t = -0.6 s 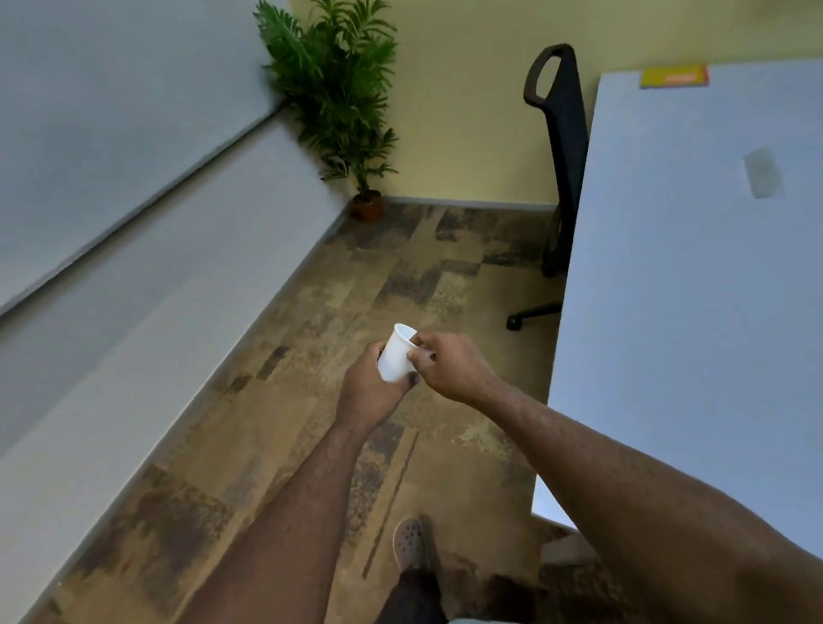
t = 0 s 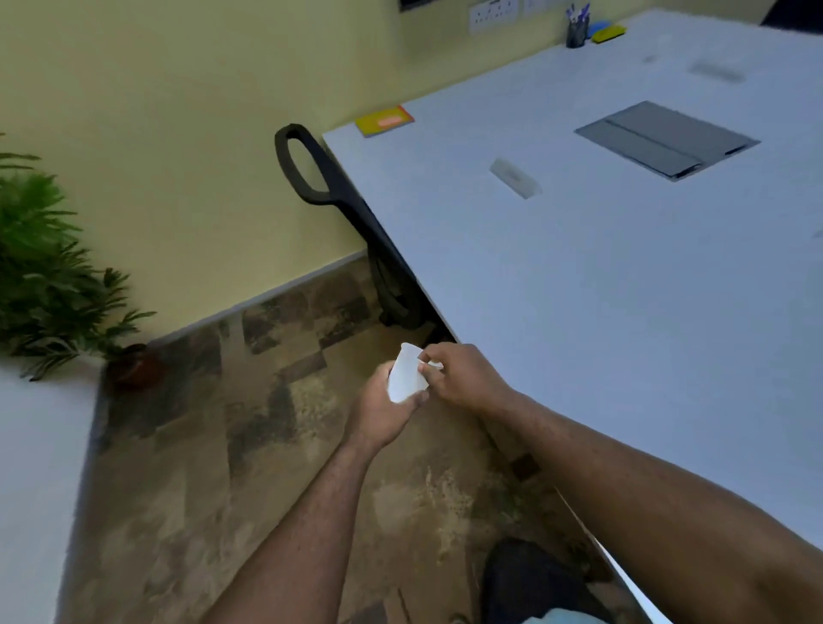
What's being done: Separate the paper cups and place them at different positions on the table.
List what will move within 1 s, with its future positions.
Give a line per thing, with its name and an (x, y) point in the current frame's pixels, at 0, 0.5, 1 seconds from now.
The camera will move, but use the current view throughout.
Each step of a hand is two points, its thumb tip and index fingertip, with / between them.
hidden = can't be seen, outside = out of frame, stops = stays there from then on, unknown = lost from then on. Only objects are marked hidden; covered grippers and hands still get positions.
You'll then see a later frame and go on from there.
white paper cup: (408, 373) (515, 241) (567, 194)
left hand: (431, 385)/(409, 360) (474, 279)/(456, 257) (499, 258)/(480, 230)
right hand: (425, 359)/(422, 354) (525, 244)/(525, 243) (571, 202)/(570, 200)

